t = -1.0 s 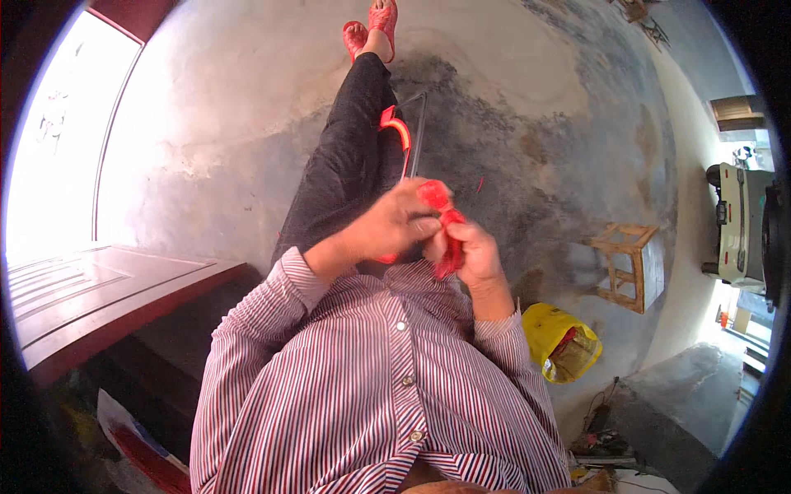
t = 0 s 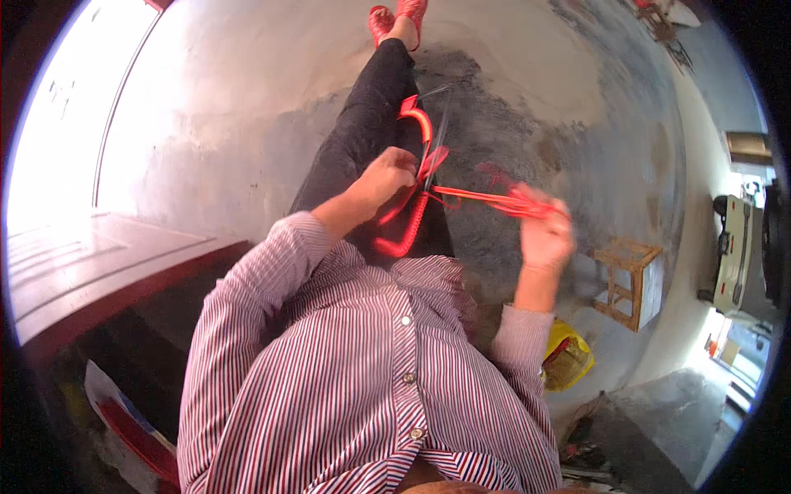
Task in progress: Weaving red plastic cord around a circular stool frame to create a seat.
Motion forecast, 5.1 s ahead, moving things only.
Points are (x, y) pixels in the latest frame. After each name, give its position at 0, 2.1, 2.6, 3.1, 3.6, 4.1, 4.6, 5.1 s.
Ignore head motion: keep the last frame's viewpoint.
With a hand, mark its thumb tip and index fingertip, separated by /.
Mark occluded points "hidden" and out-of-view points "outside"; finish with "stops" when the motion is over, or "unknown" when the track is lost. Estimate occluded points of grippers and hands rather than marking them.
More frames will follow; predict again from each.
bundle of red plastic cord: (525, 205) (489, 173) (459, 205) (464, 217) (483, 213) (316, 114) (412, 195) (586, 241)
left hand: (410, 179)/(415, 166) (420, 178)/(414, 177) (409, 190)/(415, 176) (415, 187)/(419, 181) (434, 201)/(439, 176) (317, 85)/(332, 84) (403, 199)/(406, 188) (418, 192)/(426, 185)
right hand: (552, 218)/(548, 211) (493, 180)/(490, 174) (464, 191)/(451, 190) (454, 210)/(455, 220) (488, 197)/(463, 208) (499, 197)/(472, 194) (433, 204)/(428, 206) (614, 224)/(610, 237)

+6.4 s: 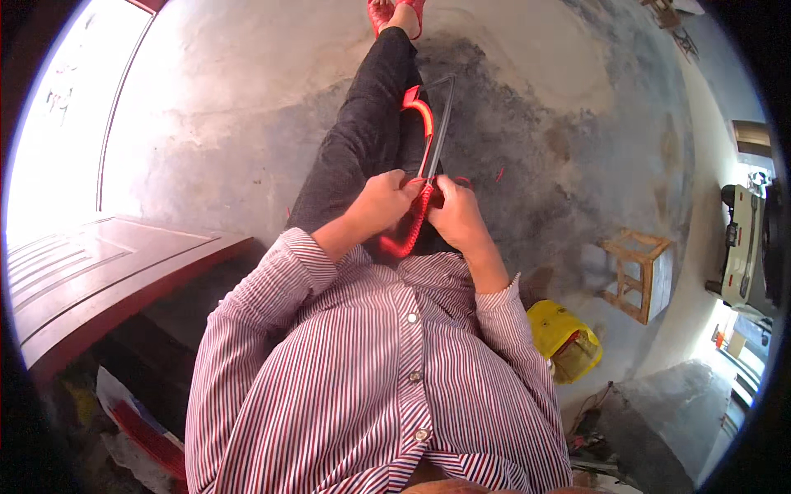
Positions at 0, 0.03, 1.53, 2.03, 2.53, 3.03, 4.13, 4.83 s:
bundle of red plastic cord: (445, 191) (444, 191) (481, 217) (497, 214) (485, 218) (308, 120) (590, 235) (497, 221)
left hand: (413, 179)/(403, 186) (416, 183)/(406, 190) (420, 189)/(423, 187) (485, 211)/(496, 183) (485, 221)/(498, 212) (307, 81)/(315, 78) (441, 199)/(432, 172) (437, 206)/(428, 178)
right hand: (428, 205)/(433, 191) (422, 202)/(429, 187) (472, 209)/(467, 222) (508, 221)/(481, 225) (511, 209)/(454, 207) (513, 204)/(476, 183) (638, 241)/(629, 230) (490, 204)/(497, 198)

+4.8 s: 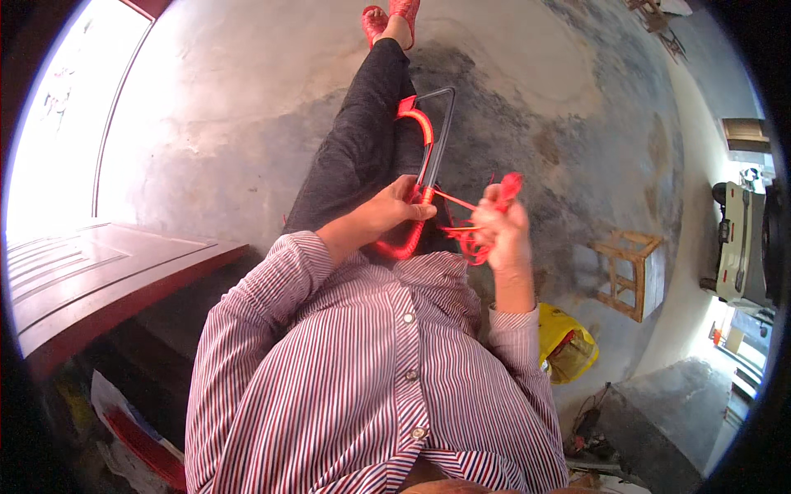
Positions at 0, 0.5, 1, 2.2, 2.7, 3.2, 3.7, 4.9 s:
red and black stool frame: (420, 170) (424, 178) (428, 141) (308, 203) (306, 205) (308, 199) (308, 199) (315, 197)
bundle of red plastic cord: (491, 222) (597, 286) (519, 260) (419, 217) (459, 242) (396, 251) (357, 236) (407, 245)
left hand: (432, 210)/(423, 183) (448, 254)/(434, 198) (486, 233)/(475, 176) (387, 225)/(384, 229) (376, 235)/(371, 242) (361, 266)/(373, 249) (344, 242)/(352, 232) (364, 241)/(373, 217)
right hand: (484, 205)/(490, 200) (633, 275)/(626, 271) (528, 246)/(516, 249) (405, 208)/(393, 219) (443, 234)/(437, 239) (394, 267)/(386, 256) (372, 251)/(378, 224) (429, 258)/(435, 242)

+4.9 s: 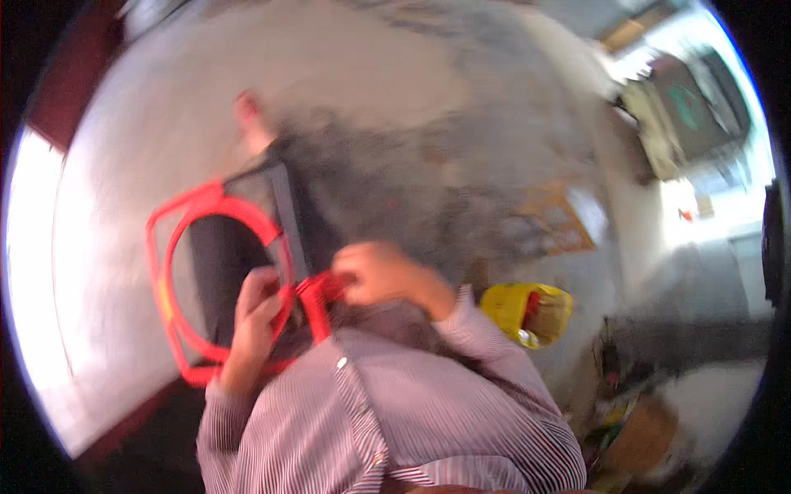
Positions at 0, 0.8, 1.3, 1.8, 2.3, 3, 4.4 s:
red and black stool frame: (232, 279) (232, 278) (233, 280) (232, 286) (234, 278) (226, 283) (224, 255)
bundle of red plastic cord: (324, 289) (319, 285) (314, 280) (469, 199) (334, 283) (459, 243) (308, 240)
left hand: (285, 299)/(285, 277) (282, 296)/(289, 282) (284, 292)/(291, 280) (292, 295)/(291, 279) (301, 282)/(302, 292) (294, 287)/(295, 294) (235, 273)/(252, 276)
right hand: (350, 292)/(349, 277) (398, 230)/(392, 237) (347, 306)/(348, 292) (509, 195)/(499, 183) (328, 269)/(326, 283) (484, 219)/(479, 229) (301, 253)/(297, 255)

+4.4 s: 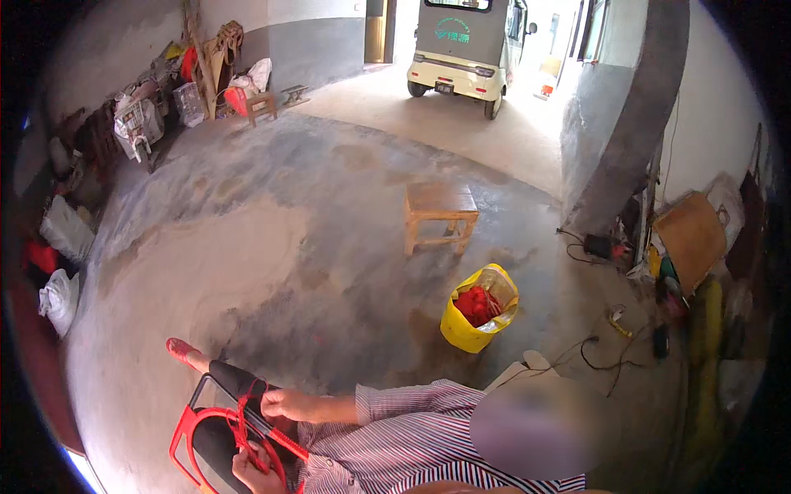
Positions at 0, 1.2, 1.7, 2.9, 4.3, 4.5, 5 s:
red and black stool frame: (229, 445) (231, 457) (243, 458) (235, 456) (231, 461) (231, 458) (238, 461)
bundle of red plastic cord: (262, 401) (275, 403) (321, 349) (335, 378) (257, 440) (263, 427) (339, 313)
left hand: (241, 450)/(254, 447) (264, 443)/(256, 431) (286, 434)/(289, 441) (249, 430)/(265, 430) (242, 451)/(258, 461) (240, 447)/(255, 458) (256, 438)/(253, 422)
right hand: (264, 412)/(264, 414) (280, 385)/(279, 387) (305, 338)/(300, 344) (338, 380)/(329, 379) (265, 454)/(254, 448) (276, 424)/(265, 416) (334, 285)/(326, 288)

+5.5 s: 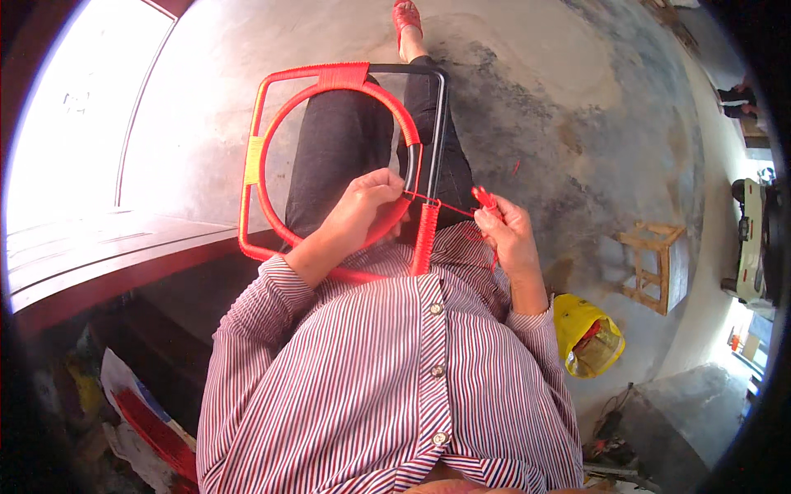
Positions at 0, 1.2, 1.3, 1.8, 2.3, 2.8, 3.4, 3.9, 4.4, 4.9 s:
bundle of red plastic cord: (489, 216) (431, 169) (428, 164) (427, 159) (523, 236) (476, 208) (636, 254) (449, 224) (395, 173) (462, 202)
left hand: (394, 194)/(398, 197) (396, 186)/(397, 178) (397, 188)/(400, 178) (398, 185)/(405, 176) (397, 186)/(409, 174) (407, 198)/(407, 193) (402, 181)/(410, 181) (400, 187)/(407, 182) (381, 170)/(386, 177) (377, 172)/(382, 173)
right hand: (479, 209)/(477, 214) (449, 172)/(457, 159) (440, 200)/(442, 188) (432, 199)/(432, 182) (570, 234)/(577, 233) (454, 190)/(454, 193) (668, 242)/(667, 243) (453, 236)/(442, 218) (444, 174)/(448, 157) (496, 222)/(500, 212)

